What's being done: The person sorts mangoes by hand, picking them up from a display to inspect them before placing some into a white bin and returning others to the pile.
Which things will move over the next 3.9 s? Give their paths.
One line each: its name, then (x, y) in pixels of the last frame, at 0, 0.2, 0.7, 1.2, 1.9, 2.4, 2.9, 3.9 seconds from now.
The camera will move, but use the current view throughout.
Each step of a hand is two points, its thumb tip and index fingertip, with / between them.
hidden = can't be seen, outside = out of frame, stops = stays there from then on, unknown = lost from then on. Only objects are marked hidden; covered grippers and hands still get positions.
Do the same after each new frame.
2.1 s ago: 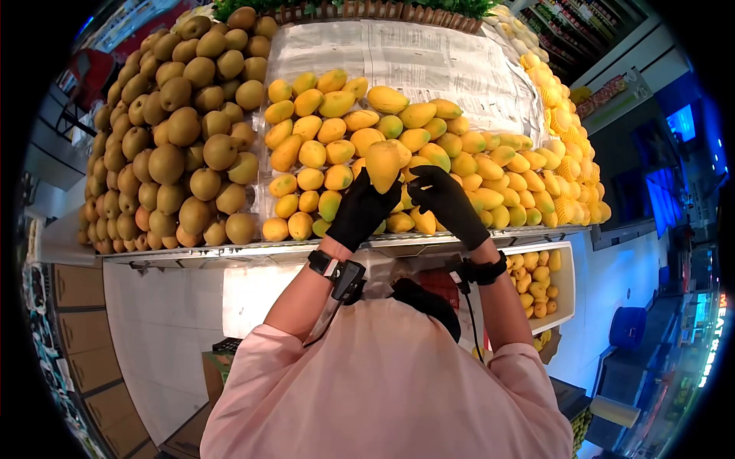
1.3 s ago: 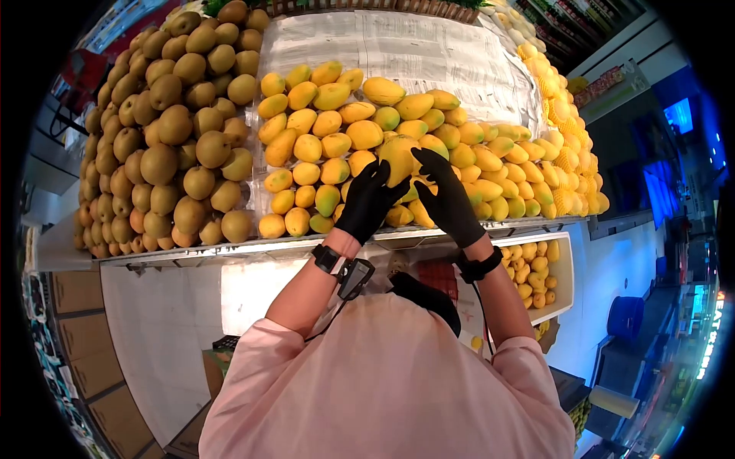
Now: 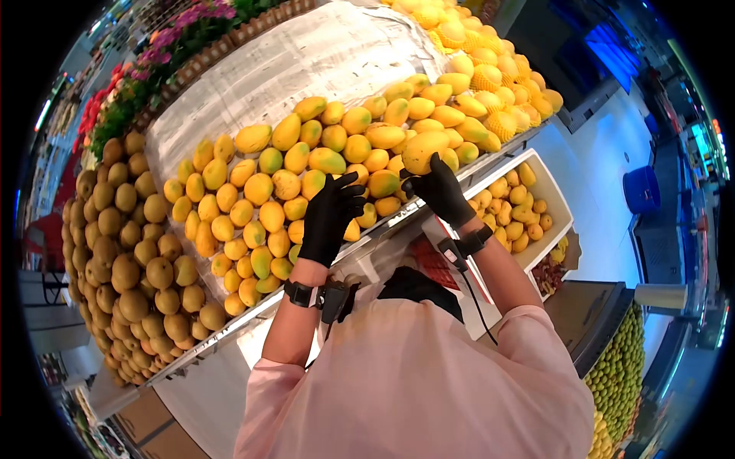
yellow mango: (425, 150) (467, 163) (539, 212) (547, 233) (543, 215) (533, 200) (531, 197) hidden
left hand: (330, 178)/(356, 178) (362, 179)/(376, 177) (402, 174)/(409, 173) (410, 182)/(419, 176) (418, 199)/(421, 189) (415, 212)/(418, 206) (416, 205)/(416, 205) (423, 207)/(421, 211)
right hand: (437, 154)/(411, 159) (478, 168)/(452, 169) (544, 215)/(524, 209) (553, 234)/(533, 232) (543, 211)/(536, 216) (533, 201)/(536, 198) (531, 188)/(530, 200) (540, 196)/(535, 203)

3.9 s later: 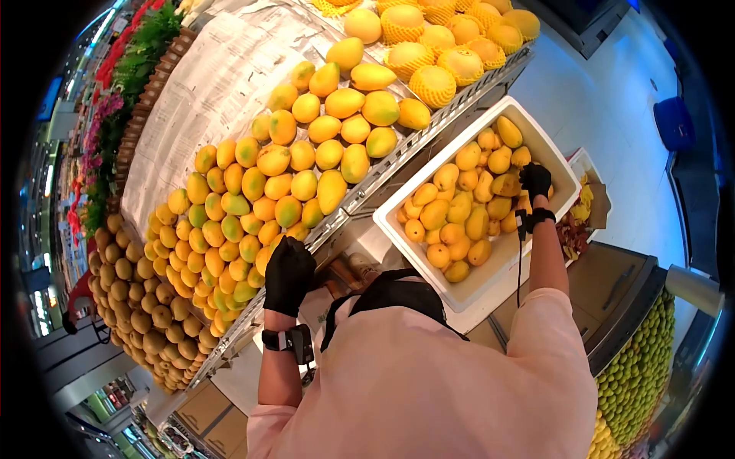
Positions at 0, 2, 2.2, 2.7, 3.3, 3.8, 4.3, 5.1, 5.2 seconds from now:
yellow mango: (206, 158) (206, 158) (206, 158) (206, 158) (206, 158) (206, 158) (202, 158) (193, 148) (187, 150)
left hand: (302, 250)/(303, 253) (214, 274)/(216, 276) (201, 282)/(206, 284) (180, 294)/(183, 301) (185, 301)/(189, 306) (185, 308)/(187, 313) (194, 303)/(197, 304) (186, 304)/(189, 309) (182, 306)/(185, 310)
right hand: (528, 161)/(522, 171) (430, 186)/(430, 184) (406, 181)/(405, 180) (350, 192)/(351, 189) (219, 182)/(223, 167) (211, 173)/(200, 151) (203, 174)/(194, 151) (194, 164)/(184, 140) (188, 168)/(179, 141)

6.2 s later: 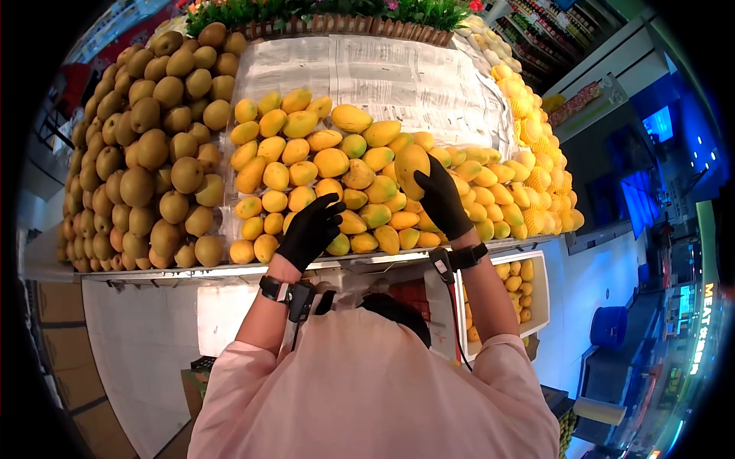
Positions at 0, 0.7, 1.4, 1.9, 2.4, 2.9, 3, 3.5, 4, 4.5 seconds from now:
yellow mango: (412, 170) (377, 200) (384, 187) (402, 196) (457, 222) (494, 278) (492, 288) (511, 334) (509, 325) hidden
left hand: (328, 210)/(336, 199) (363, 197)/(372, 202) (382, 209)/(372, 178) (379, 220)/(387, 191) (386, 216)/(386, 191) (422, 225)/(427, 207) (431, 228)/(435, 212) (458, 240)/(464, 228) (459, 246)/(466, 234) (447, 251)/(452, 239)
right hand: (417, 175)/(415, 154) (384, 222)/(378, 175) (408, 191)/(395, 189) (416, 196)/(402, 186) (460, 235)/(453, 222) (501, 281)/(493, 273) (493, 294)/(492, 285) (513, 333)/(511, 330) (513, 320)/(518, 326) (492, 316)/(493, 317)

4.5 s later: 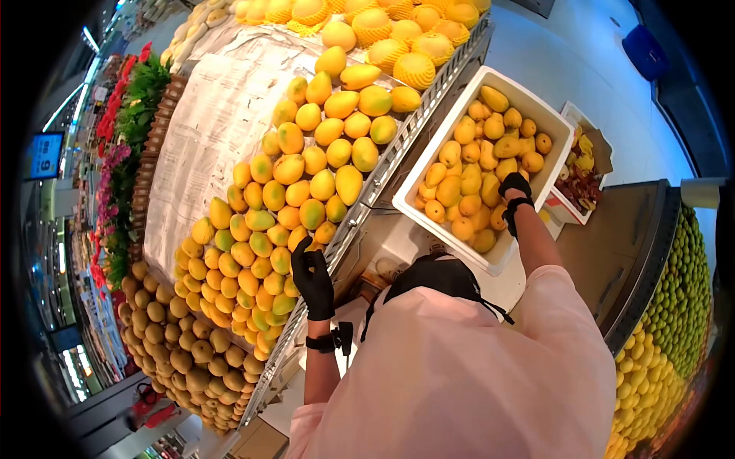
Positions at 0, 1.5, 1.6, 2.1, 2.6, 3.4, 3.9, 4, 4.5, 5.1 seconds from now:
left hand: (317, 254)/(309, 241) (321, 252)/(324, 248) (313, 259)/(315, 255) (271, 299)/(284, 304) (258, 330)/(274, 337) (249, 350)/(262, 348) (243, 331)/(253, 328) (246, 329)/(256, 327) (247, 341)/(257, 336) (242, 348)/(249, 342)
right hand: (504, 183)/(507, 181) (526, 163)/(523, 164) (524, 164)/(521, 166) (516, 185)/(517, 177) (456, 202)/(452, 203) (305, 204)/(306, 199) (313, 235)/(314, 230) (315, 235)/(317, 231) (242, 234)/(238, 221) (202, 240)/(196, 220)

